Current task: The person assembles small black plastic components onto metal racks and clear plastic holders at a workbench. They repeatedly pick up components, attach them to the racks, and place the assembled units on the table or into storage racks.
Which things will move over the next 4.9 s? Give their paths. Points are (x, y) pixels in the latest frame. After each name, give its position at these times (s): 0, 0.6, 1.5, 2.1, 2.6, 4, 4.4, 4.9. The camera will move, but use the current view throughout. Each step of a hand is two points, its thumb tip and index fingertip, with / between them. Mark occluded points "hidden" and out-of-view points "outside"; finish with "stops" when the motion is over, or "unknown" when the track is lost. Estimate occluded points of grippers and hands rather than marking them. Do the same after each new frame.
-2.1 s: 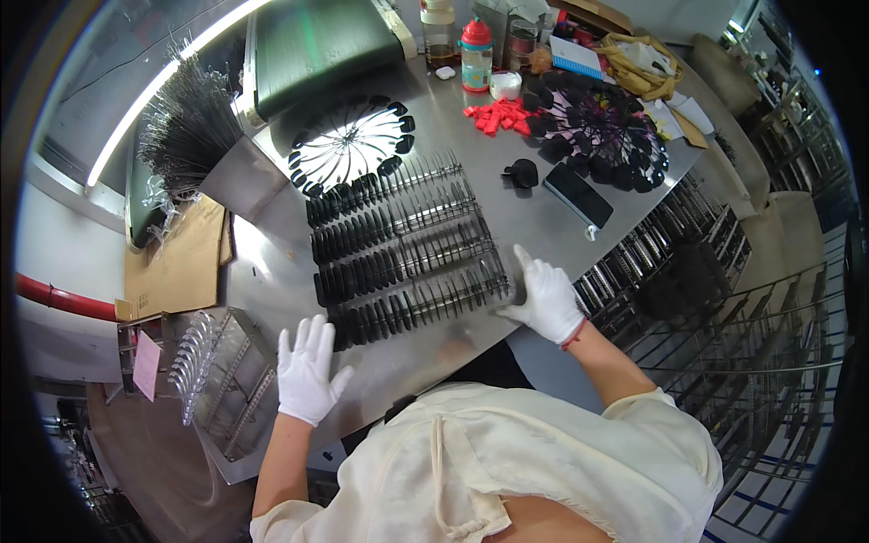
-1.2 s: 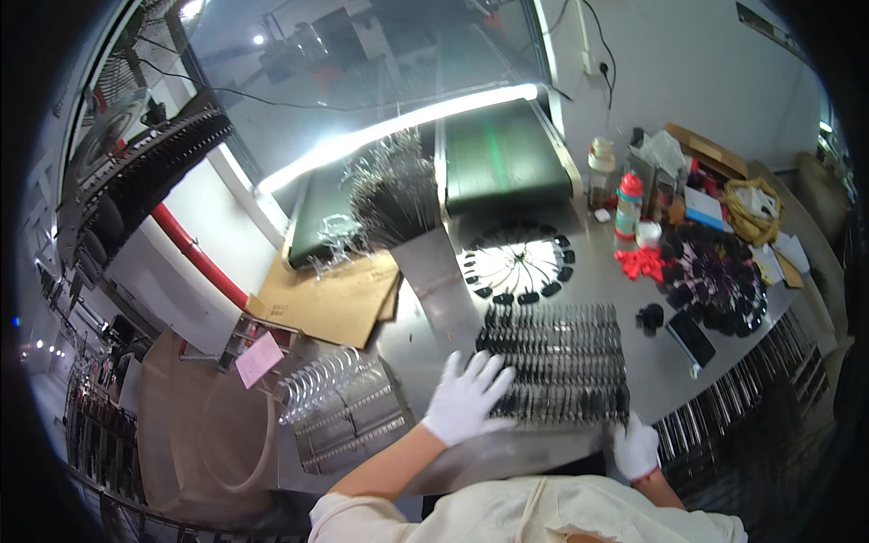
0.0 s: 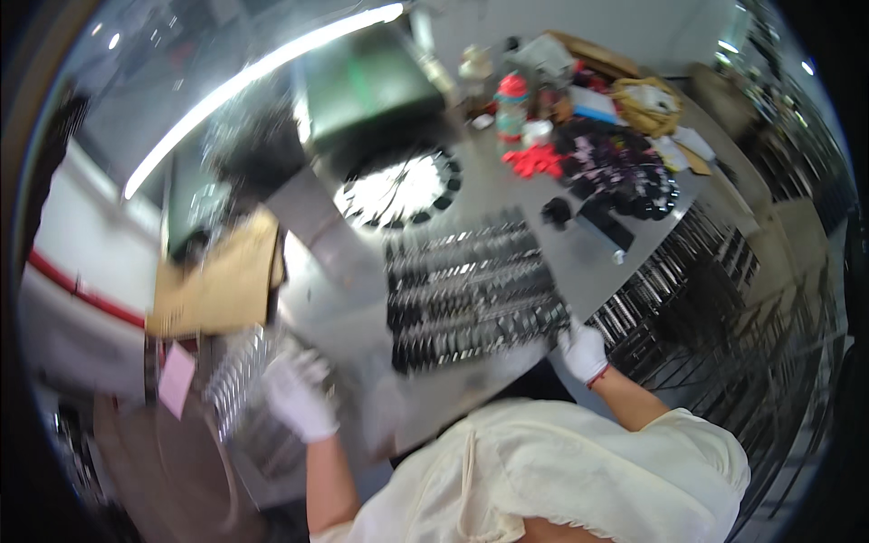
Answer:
metal rack of black lenses: (472, 292) (488, 283) (492, 281) (489, 281) (481, 281) (429, 303) (425, 308) (447, 298)
thin metal wire rod: hidden (352, 360) (366, 368) (340, 373) (343, 367) hidden hidden hidden
left hand: (275, 364)/(285, 359) (288, 338)/(303, 342) (319, 370)/(337, 364) (344, 360)/(366, 362) (316, 365)/(333, 361) (365, 371)/(381, 384) (384, 382)/(375, 383) (396, 374)/(367, 347)
right hand: (560, 332)/(562, 315) (582, 313)/(580, 300) (593, 287)/(591, 281) (590, 282)/(592, 281) (581, 290)/(585, 288) (532, 324)/(535, 321) (512, 180)/(523, 181) (521, 171)/(525, 170)

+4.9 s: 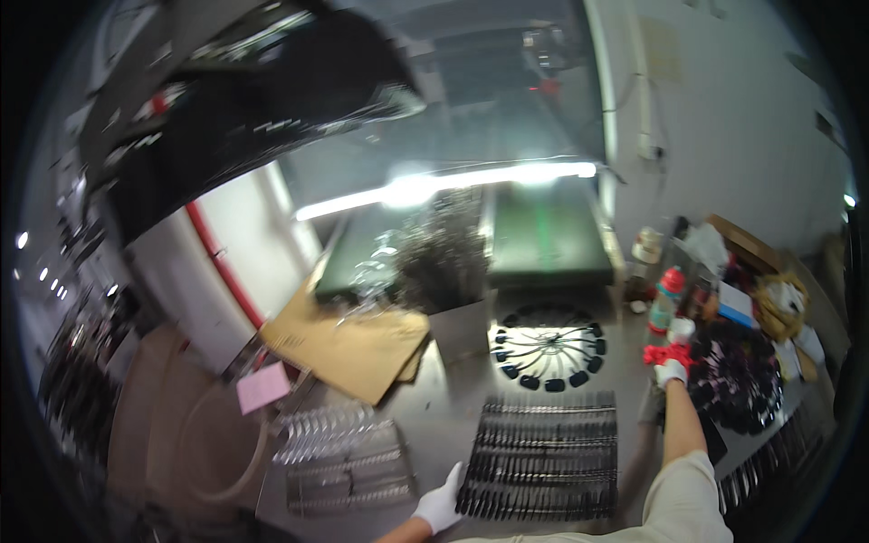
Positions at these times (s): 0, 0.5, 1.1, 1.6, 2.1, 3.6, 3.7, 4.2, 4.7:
metal rack of black lenses: (543, 459) (551, 446) (564, 426) (698, 355) (800, 209) hidden hidden hidden hidden
small red clip: hidden (645, 496) (569, 434) (683, 326) (781, 139) hidden hidden hidden hidden
clear plastic lens piece: hidden hidden hidden hidden hidden hidden hidden (412, 325) (370, 365)
left hand: (464, 501)/(454, 468) (484, 498)/(480, 463) (498, 492)/(494, 500) (590, 472)/(606, 516) (601, 495)/(615, 489) (481, 494)/(491, 486) (435, 503)/(445, 494) (348, 514)/(333, 495) (337, 505)/(321, 484)
right hand: (655, 362)/(659, 361) (640, 488)/(640, 479) (559, 432)/(575, 421) (693, 470)/(709, 448) unknown

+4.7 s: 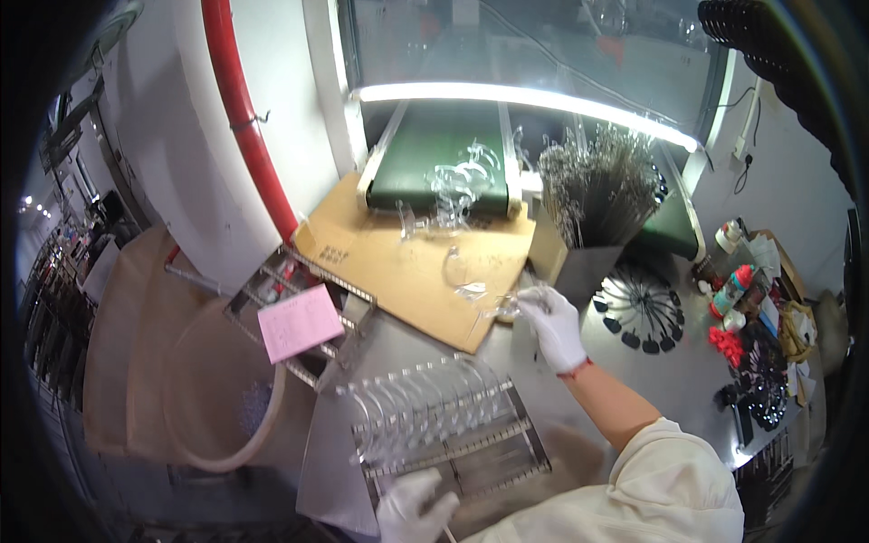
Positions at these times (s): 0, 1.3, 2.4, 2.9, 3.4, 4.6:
metal rack of clear lenses: (445, 434) (467, 444) (451, 431) stops
clear plastic lens piece: (496, 301) (491, 352) (399, 491) (426, 489) (413, 517) hidden
clear plastic lens piece: hidden hidden hidden hidden (455, 196) (422, 505)
left hand: (452, 496)/(432, 471) (386, 454)/(396, 448) (380, 479)/(381, 498) (376, 474)/(384, 491) (385, 485)/(406, 470) (415, 500)/(413, 487)
right hand: (521, 305)/(520, 300) (500, 369)/(513, 375) (406, 500)/(426, 502) (442, 497)/(447, 494) (450, 303)/(449, 307) (486, 501)/(464, 466)

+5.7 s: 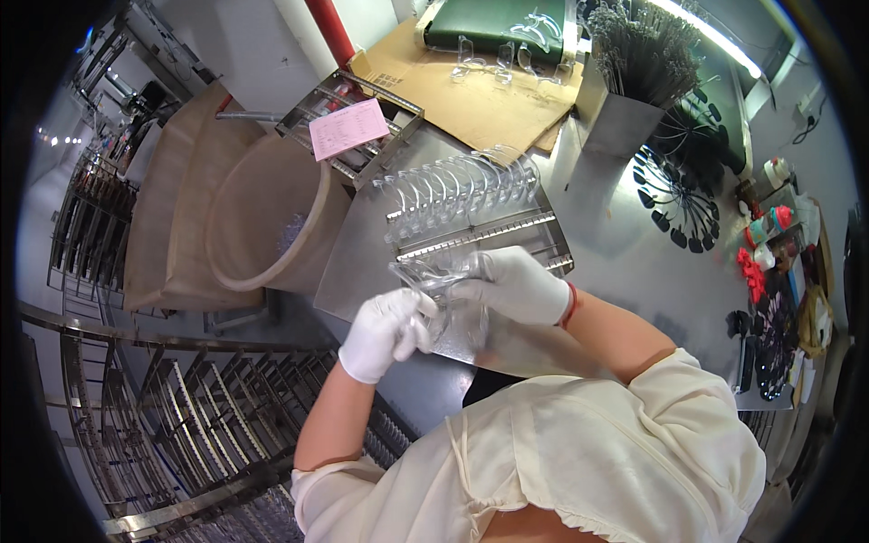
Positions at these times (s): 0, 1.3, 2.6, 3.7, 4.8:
clear plastic lens piece: (540, 65) (527, 64) (472, 275) (491, 270) hidden
clear plastic lens piece: (536, 27) (536, 27) (536, 27) (536, 27) (528, 42)
left hand: (406, 291)/(420, 303) (417, 252)/(437, 249) (390, 286)/(397, 283) (454, 222)/(453, 195) (488, 273)/(500, 271)
right hand: (458, 277)/(454, 281) (533, 83)/(535, 80) (465, 280)/(485, 282) (479, 280)/(496, 287) (500, 79)/(504, 53)

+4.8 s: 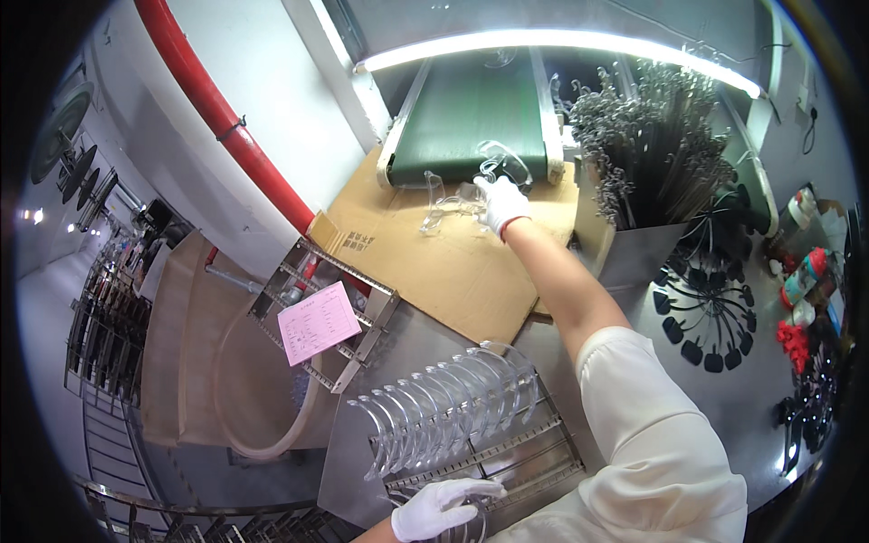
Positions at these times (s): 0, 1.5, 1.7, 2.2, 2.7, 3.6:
clear plastic lens piece: (500, 166) (517, 541) (541, 508) (502, 489) hidden hidden
clear plastic lens piece: (452, 208) (452, 208) (452, 208) (452, 208) (452, 208) (436, 225)
left hand: (479, 510)/(500, 486) (395, 505)/(416, 513) (208, 451)/(229, 420) (407, 439)/(413, 414) (509, 502)/(519, 460) (513, 521)/(528, 474)
right hand: (480, 214)/(478, 178) (520, 492)/(519, 485) (530, 462)/(535, 465) (507, 461)/(525, 464) (508, 428)/(539, 423) (456, 220)/(462, 225)

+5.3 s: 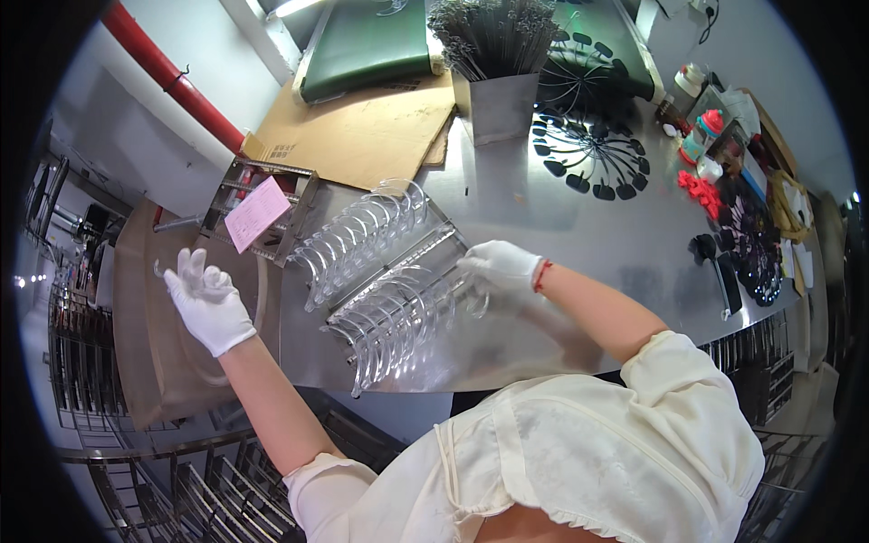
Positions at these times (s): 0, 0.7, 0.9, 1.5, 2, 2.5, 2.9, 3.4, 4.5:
metal rack of clear lenses: (394, 278) (389, 274) (389, 273) (377, 288) (377, 288) (372, 283) (371, 284) (381, 285) (399, 280)
thin metal wire rod: hidden hidden hidden hidden (255, 327) (268, 319) (305, 308) (320, 298) hidden
left hand: (167, 274)/(186, 249) (462, 316)/(466, 255) (462, 312)/(471, 263) (308, 237)/(261, 203) (252, 324)/(264, 318) (263, 316)/(273, 312) (287, 315)/(298, 308) (292, 309)/(305, 305) (313, 287)/(316, 287)
right hand: (461, 266)/(466, 270) (447, 174)/(458, 178) (493, 44)/(503, 37) (303, 229)/(286, 225) (302, 257)/(297, 233) (324, 276)/(295, 250) (323, 277)/(293, 250) (323, 266)/(303, 235) (390, 163)/(390, 151)

